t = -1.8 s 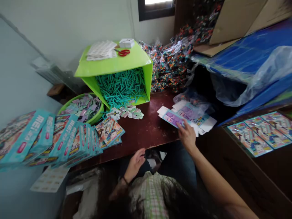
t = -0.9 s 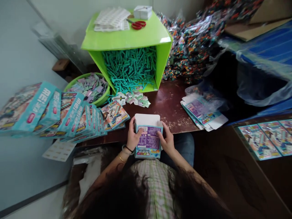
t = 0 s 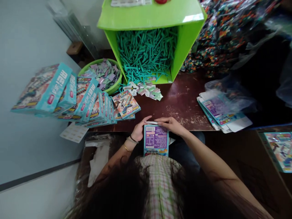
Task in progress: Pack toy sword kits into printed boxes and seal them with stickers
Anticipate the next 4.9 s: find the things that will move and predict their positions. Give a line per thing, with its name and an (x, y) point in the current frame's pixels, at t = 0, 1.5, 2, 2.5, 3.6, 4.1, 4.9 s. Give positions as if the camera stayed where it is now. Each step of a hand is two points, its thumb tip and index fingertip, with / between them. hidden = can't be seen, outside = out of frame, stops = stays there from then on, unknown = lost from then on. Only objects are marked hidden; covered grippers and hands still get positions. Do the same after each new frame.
teal printed toy box: (156, 139) (171, 113) (172, 113) (163, 112) (149, 114) (159, 118) (140, 117)
left hand: (148, 122)/(151, 116) (140, 113)/(140, 111) (167, 129)/(169, 121) (159, 127)/(163, 120) (139, 106)/(140, 108) (149, 116)/(149, 118) (130, 116)/(130, 117)

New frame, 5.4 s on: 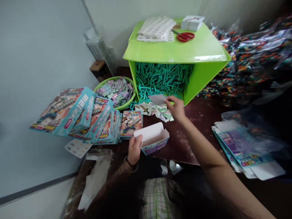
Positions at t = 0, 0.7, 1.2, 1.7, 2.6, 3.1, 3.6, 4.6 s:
teal printed toy box: (153, 139) (163, 129) (167, 129) (167, 129) (167, 129) (167, 129) (165, 131) (172, 127)
bag of colorful bricks: hidden hidden (183, 122) (184, 132) (158, 122) (170, 131) (197, 154) (192, 138)
black plastic sword plate: hidden hidden hidden hidden (153, 121) (166, 125) (200, 147) (188, 135)
teal plastic stick: hidden hidden hidden hidden hidden (164, 130) (201, 155) (193, 138)
left hand: (141, 133)/(141, 133) (169, 148)/(170, 140) (184, 120)/(185, 120) (192, 135)/(186, 130) (158, 125)/(155, 125) (165, 127)/(165, 126) (169, 146)/(173, 138) (173, 130)/(171, 129)
right hand: (163, 100)/(162, 101) (222, 103)/(219, 100) (200, 122)/(199, 123) outside/(282, 124) (174, 102)/(172, 104) (168, 135)/(172, 126) (205, 159)/(202, 150) (198, 157)/(191, 145)

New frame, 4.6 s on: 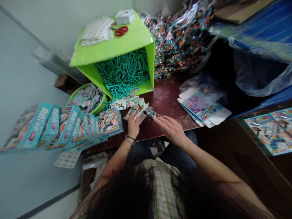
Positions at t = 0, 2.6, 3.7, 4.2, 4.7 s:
teal printed toy box: (136, 112) hidden (145, 108) (143, 114) (141, 114)
right hand: (161, 127)/(152, 120) (145, 100)/(147, 91) (154, 95)/(150, 94) (148, 107)/(142, 106) (145, 110)/(142, 108)

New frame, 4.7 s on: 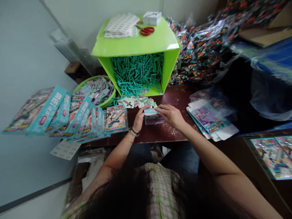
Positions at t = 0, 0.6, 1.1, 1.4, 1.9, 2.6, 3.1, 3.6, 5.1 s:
teal printed toy box: (154, 116) (154, 116) (152, 115) (153, 116) (150, 113) (114, 115) stops
teal printed toy box: (211, 119) (211, 119) (211, 119) (211, 119) (211, 119) (210, 118) (184, 122) (164, 130) (155, 148)
left hand: (148, 113)/(150, 108) (149, 117)/(149, 107) (149, 116)/(148, 106) (149, 117)/(152, 112) (153, 119)/(140, 107) (135, 121)/(133, 115) (172, 129)/(171, 129) (160, 139)/(157, 144) (151, 134)/(153, 133)
right hand: (158, 113)/(154, 109) (151, 113)/(149, 110) (152, 111)/(149, 109) (156, 115)/(150, 112) (147, 133)/(156, 120) (188, 122)/(194, 118) (183, 126)/(189, 122) (169, 134)/(173, 128) (158, 133)/(156, 129)

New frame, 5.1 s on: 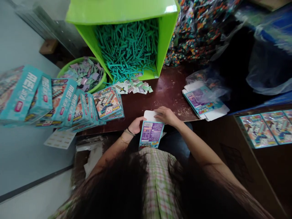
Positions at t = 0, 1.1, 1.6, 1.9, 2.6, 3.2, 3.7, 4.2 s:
teal printed toy box: (151, 132) (146, 132) (147, 114) (141, 113) (139, 101) (128, 106) (126, 98) (143, 93)
white sword card: hidden hidden hidden hidden hidden (122, 89) (143, 70) hidden
left hand: (147, 119)/(149, 118) (141, 123)/(142, 122) (128, 106)/(132, 104) (148, 118)/(146, 110) (139, 107)/(144, 105) (124, 112)/(129, 111) (124, 99)/(127, 100) (136, 101)/(141, 97)
right hand: (154, 117)/(152, 115) (152, 124)/(149, 124) (152, 123)/(152, 111) (148, 104)/(145, 103) (165, 122)/(161, 123) (125, 93)/(122, 89) (146, 71)/(144, 75) (186, 68)/(184, 69)

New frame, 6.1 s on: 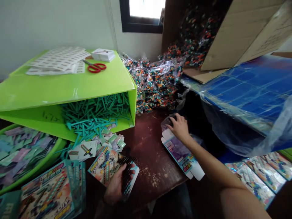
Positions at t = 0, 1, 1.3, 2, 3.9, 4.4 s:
teal printed toy box: (112, 170) (112, 170) (112, 170) (112, 170) (127, 173) (125, 186)
black plastic sword plate: (127, 172) (123, 170) (122, 172) (120, 177) hidden hidden
bag of colorful bricks: (171, 122) (125, 174) (124, 177) (122, 184) (137, 166) hidden
left hand: (129, 163)/(133, 162) (123, 168)/(123, 163) unknown
right hand: (168, 121)/(169, 117) (132, 160)/(129, 161) (114, 128)/(112, 127) (123, 188)/(124, 172) (132, 171)/(132, 158) (127, 181)/(125, 166)

